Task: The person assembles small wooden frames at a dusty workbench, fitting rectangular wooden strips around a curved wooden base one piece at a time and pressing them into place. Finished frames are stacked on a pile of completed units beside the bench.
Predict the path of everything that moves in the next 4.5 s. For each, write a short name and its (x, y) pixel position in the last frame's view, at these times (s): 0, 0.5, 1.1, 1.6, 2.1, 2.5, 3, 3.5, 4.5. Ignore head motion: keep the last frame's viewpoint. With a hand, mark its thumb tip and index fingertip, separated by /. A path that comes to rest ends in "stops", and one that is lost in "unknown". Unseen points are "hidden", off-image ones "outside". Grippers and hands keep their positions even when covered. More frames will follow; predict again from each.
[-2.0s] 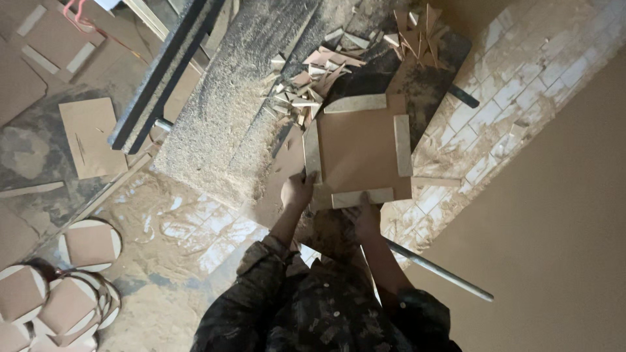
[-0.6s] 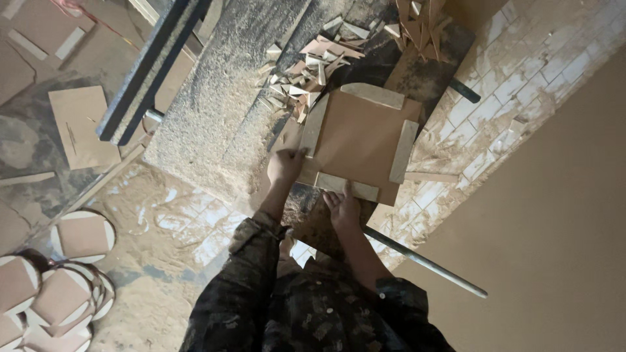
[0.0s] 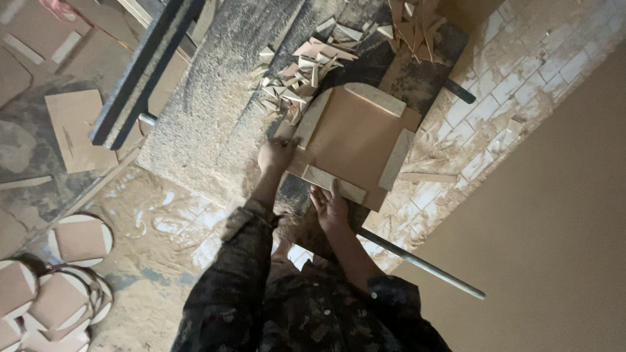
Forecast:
brown board with four pale wooden edge strips: (353, 143) (353, 149) (350, 151) (350, 147) (363, 126) (369, 114) (352, 141) (354, 142) (359, 138)
left hand: (300, 139)/(290, 148) (299, 136)/(288, 143) (315, 179)/(309, 188) (312, 165)/(305, 177) (320, 141)/(312, 157) (330, 128)/(318, 140) (312, 153)/(304, 164) (309, 148)/(301, 162) (321, 155)/(313, 167)
right hand: (337, 178)/(323, 177) (349, 190)/(337, 188) (340, 184)/(322, 182) (350, 198)/(331, 192) (376, 168)/(373, 166) (381, 156)/(373, 158) (367, 182)/(360, 178) (359, 182)/(354, 176) (358, 177)/(347, 174)

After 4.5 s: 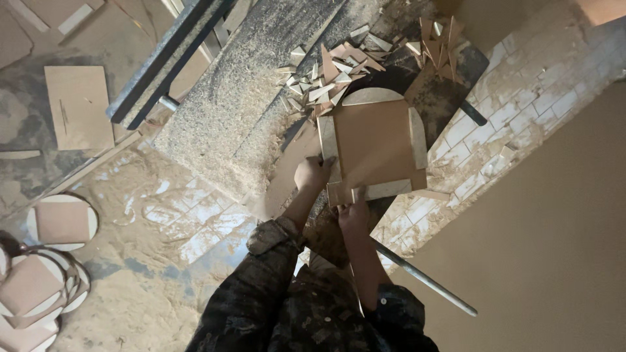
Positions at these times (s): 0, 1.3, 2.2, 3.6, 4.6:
brown board with four pale wooden edge strips: (373, 145) (366, 154) (368, 151) (365, 152) (363, 154)
left hand: (335, 157)/(324, 169) (321, 183)/(312, 191) (316, 170)/(307, 176) (319, 139)/(306, 142) (319, 163)/(311, 172)
right hand: (368, 183)/(356, 179) (363, 192)/(363, 189) (357, 185)/(348, 182) (351, 182)/(338, 177) (351, 191)/(333, 189)

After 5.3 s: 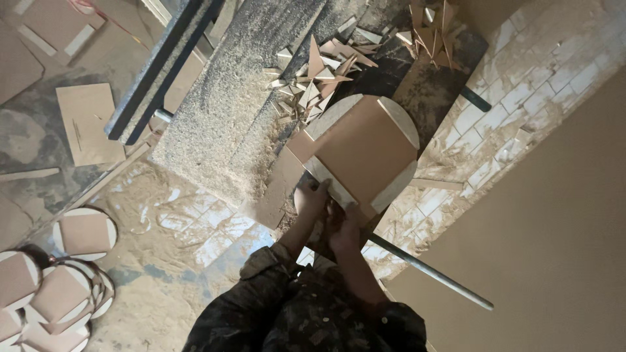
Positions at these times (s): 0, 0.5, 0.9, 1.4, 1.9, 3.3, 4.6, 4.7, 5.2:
brown board with four pale wooden edge strips: (361, 154) (363, 150) (380, 124) (364, 148) (365, 151) (363, 148) (372, 139) (373, 137) (368, 142)
left hand: (329, 181)/(321, 190) (328, 174)/(325, 181) (341, 139)/(335, 153) (328, 176)/(323, 183) (335, 181)/(327, 187) (327, 170)/(322, 178) (334, 161)/(325, 174) (335, 159)/(326, 170) (328, 157)/(320, 165)
right hand: (354, 200)/(339, 197) (352, 196)/(338, 190) (362, 167)/(350, 159) (380, 204)/(364, 200) (362, 208)/(368, 201) (372, 191)/(366, 187) (362, 180)/(355, 179) (363, 178)/(355, 176) (358, 181)/(350, 177)

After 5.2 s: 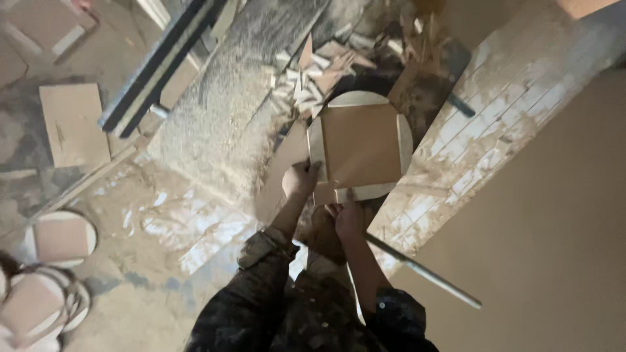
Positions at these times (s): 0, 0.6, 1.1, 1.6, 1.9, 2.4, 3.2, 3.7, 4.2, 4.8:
left hand: (322, 159)/(313, 167) (317, 157)/(310, 166) (314, 151)/(307, 158) (312, 152)/(306, 160) (308, 159)/(300, 166) (304, 156)/(296, 163) (305, 138)/(294, 148) (305, 134)/(296, 138) (316, 181)/(311, 182) (326, 161)/(319, 171)
right hand: (351, 183)/(343, 180) (365, 186)/(359, 183) (361, 184)/(350, 180) (357, 179)/(348, 174) (352, 185)/(341, 183) (345, 187)/(333, 185) (356, 189)/(349, 185) (349, 190)/(340, 187) (344, 185)/(336, 181) (349, 178)/(337, 174)

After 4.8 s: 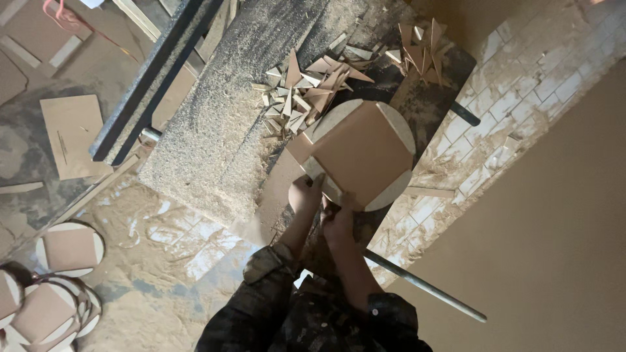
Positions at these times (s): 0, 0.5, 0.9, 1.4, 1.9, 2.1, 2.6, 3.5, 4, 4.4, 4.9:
left hand: (324, 173)/(317, 183) (324, 167)/(318, 179) (313, 176)/(309, 187) (310, 174)/(308, 187) (320, 184)/(314, 191) (318, 177)/(311, 183) (325, 158)/(317, 171) (315, 165)/(308, 174) (319, 178)/(314, 192) (324, 165)/(319, 178) (313, 174)/(308, 184)
right hand: (348, 189)/(337, 185) (364, 187)/(351, 185) (388, 203)/(372, 199) (384, 202)/(374, 197) (380, 199)/(370, 195) (378, 200)/(367, 196) (380, 191)/(367, 186) (368, 197)/(360, 194) (363, 200)/(356, 198) (366, 191)/(354, 192) (351, 202)/(349, 200)

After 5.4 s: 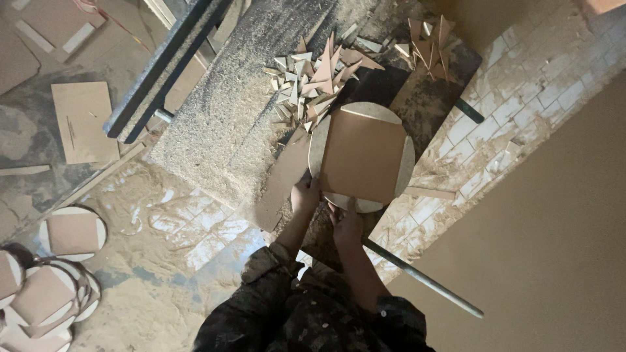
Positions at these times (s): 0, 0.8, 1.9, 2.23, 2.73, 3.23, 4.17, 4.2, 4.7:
brown board with four pale wooden edge strips: (362, 156) (362, 156) (362, 154) (361, 172) (201, 187) outside hidden hidden hidden
left hand: (318, 172)/(321, 187) (314, 164)/(312, 171) (319, 150)/(313, 158) (327, 168)/(321, 182) (171, 199)/(188, 208) (149, 323)/(155, 324) (350, 234)/(341, 233) (349, 234)/(340, 233) (255, 331)/(247, 331)
right hand: (354, 193)/(341, 193) (348, 190)/(335, 189) (341, 181)/(322, 181) (357, 208)/(349, 204) (330, 224)/(317, 231) (322, 233)/(323, 238) outside outside unknown

